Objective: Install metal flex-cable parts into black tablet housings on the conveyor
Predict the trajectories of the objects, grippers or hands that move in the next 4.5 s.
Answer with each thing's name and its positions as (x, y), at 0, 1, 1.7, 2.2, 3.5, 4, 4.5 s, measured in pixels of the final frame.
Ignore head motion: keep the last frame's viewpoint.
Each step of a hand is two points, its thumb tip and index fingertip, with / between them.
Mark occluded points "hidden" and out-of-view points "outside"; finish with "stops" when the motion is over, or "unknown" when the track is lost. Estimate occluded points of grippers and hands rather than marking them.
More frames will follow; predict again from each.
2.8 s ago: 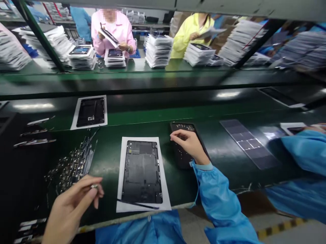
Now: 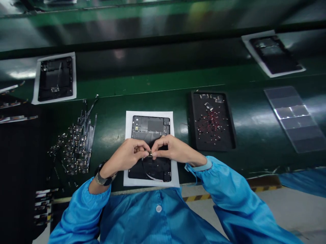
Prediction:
flex cable with metal connector board: (144, 165) (137, 138) (153, 143) (162, 157) (159, 155) (159, 157) (158, 151)
left hand: (148, 153)/(151, 156) (132, 139)/(126, 134) (152, 153)/(146, 142) (160, 168)/(156, 161) (160, 168)/(154, 165) (164, 172)/(156, 166) (156, 167)/(154, 167)
right hand: (150, 155)/(152, 158) (164, 157)/(164, 158) (156, 169)/(154, 172) (158, 168)/(157, 171) (158, 167)/(158, 171) (158, 168)/(160, 172) (161, 167)/(157, 165)

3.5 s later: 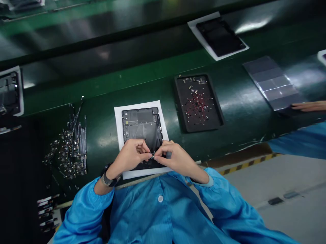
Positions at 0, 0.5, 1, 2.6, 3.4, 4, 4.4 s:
black tablet housing on white sheet: (219, 36) (219, 36) (219, 36) (219, 36) (174, 105) (152, 137) (140, 149)
flex cable with metal connector board: (155, 146) (156, 148) (153, 143) (84, 88) stops
left hand: (154, 156)/(148, 155) (157, 159)/(150, 155) (150, 156)/(149, 156) (177, 49)/(170, 52) unknown
right hand: (154, 156)/(154, 160) (153, 157)/(155, 160) (155, 155)/(152, 154) (211, 98)/(203, 98) (212, 100)/(201, 101) (196, 99)/(193, 97) (184, 101)/(187, 103)

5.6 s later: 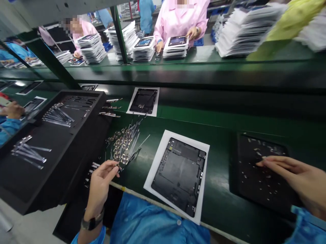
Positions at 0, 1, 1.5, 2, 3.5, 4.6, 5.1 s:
flex cable with metal connector board: (127, 161) (174, 162) (176, 166) (174, 171) (169, 157) (199, 189) (198, 194)
left hand: (119, 165)/(118, 162) (179, 162)/(179, 160) (180, 164)/(180, 164) (181, 166)/(181, 167) (177, 151)/(173, 146) (192, 187)/(192, 186) (193, 190)/(192, 190)

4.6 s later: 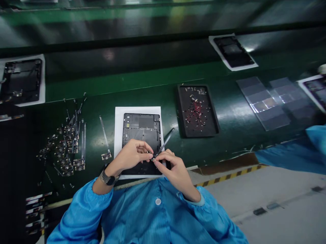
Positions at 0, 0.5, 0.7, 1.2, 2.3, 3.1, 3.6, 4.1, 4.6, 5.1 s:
black tablet housing on white sheet: (141, 143) (141, 143) (141, 143) (141, 143) (142, 145) (116, 76) (114, 69) (87, 57) stops
flex cable with metal connector board: (161, 148) (161, 153) (161, 153) (161, 153) (111, 76) stops
left hand: (153, 156)/(153, 155) (154, 158)/(154, 157) (153, 159)/(154, 159) (154, 159)/(153, 159) (135, 131)/(136, 130) (106, 45)/(106, 47) (104, 37)/(102, 36) (86, 138)/(86, 132) (105, 158)/(106, 157) (108, 157)/(104, 149)
right hand: (155, 160)/(153, 163) (154, 161)/(153, 166) (154, 162)/(153, 166) (154, 161)/(154, 166) (154, 157)/(148, 147) (174, 146)/(169, 148) (190, 139)/(184, 140) (190, 109)/(187, 111) (200, 97)/(198, 98) (197, 97)/(193, 99)

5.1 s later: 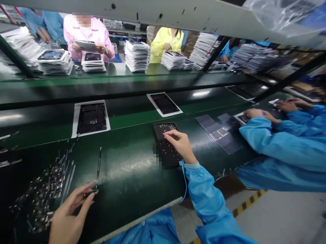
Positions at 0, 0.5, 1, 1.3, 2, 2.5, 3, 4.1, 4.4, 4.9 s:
black tablet housing on white sheet: (165, 104) (165, 104) (165, 104) (165, 104) (165, 104) (165, 104) (165, 104) (165, 104) (140, 107) (137, 108)
flex cable with metal connector board: (97, 180) (115, 183) (119, 180) (126, 178) (126, 180) (125, 181) (123, 181) (101, 152) (107, 153) (105, 152)
left hand: (93, 195)/(90, 187) (106, 181)/(103, 175) (114, 171)/(113, 166) (121, 167)/(122, 164) (124, 167)/(125, 165) (124, 170)/(129, 168) (124, 169)/(129, 169) (96, 156)/(92, 150) (98, 157)/(97, 152) (96, 156)/(96, 151)
right hand: (165, 135)/(163, 136) (164, 136)/(164, 136) (167, 133)/(167, 133) (150, 143)/(150, 143) (131, 166)/(130, 167) (129, 170)/(131, 173) (128, 172)/(130, 174) (149, 115)/(149, 116) (153, 111)/(157, 111) (146, 109)/(150, 109)

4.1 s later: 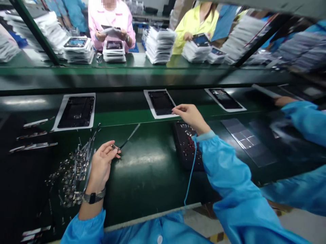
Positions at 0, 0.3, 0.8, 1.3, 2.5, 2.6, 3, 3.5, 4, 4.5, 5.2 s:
black tablet housing on white sheet: (162, 103) (159, 103) (155, 103) (145, 140) (142, 161) stops
flex cable with metal connector board: (122, 145) (126, 148) (124, 146) (117, 140) (144, 155) (146, 157) (148, 158) (161, 166) (160, 165) (159, 163) (161, 166)
left hand: (119, 149)/(115, 142) (121, 150)/(119, 145) (119, 149)/(117, 144) (107, 150)/(105, 145) (142, 162)/(137, 159) (144, 163)/(139, 160) (147, 165)/(143, 162) (157, 175)/(155, 173) (156, 175)/(154, 172) (155, 173)/(153, 170) (155, 175)/(154, 174)
right hand: (172, 112)/(171, 114) (173, 108)/(177, 109) (167, 105)/(170, 106) (159, 147)/(161, 152) (158, 174)/(156, 174) (158, 175)/(156, 176) (157, 175)/(155, 176) (157, 176)/(156, 180) (157, 176)/(156, 179) (157, 173)/(155, 176) (156, 178)/(157, 181)

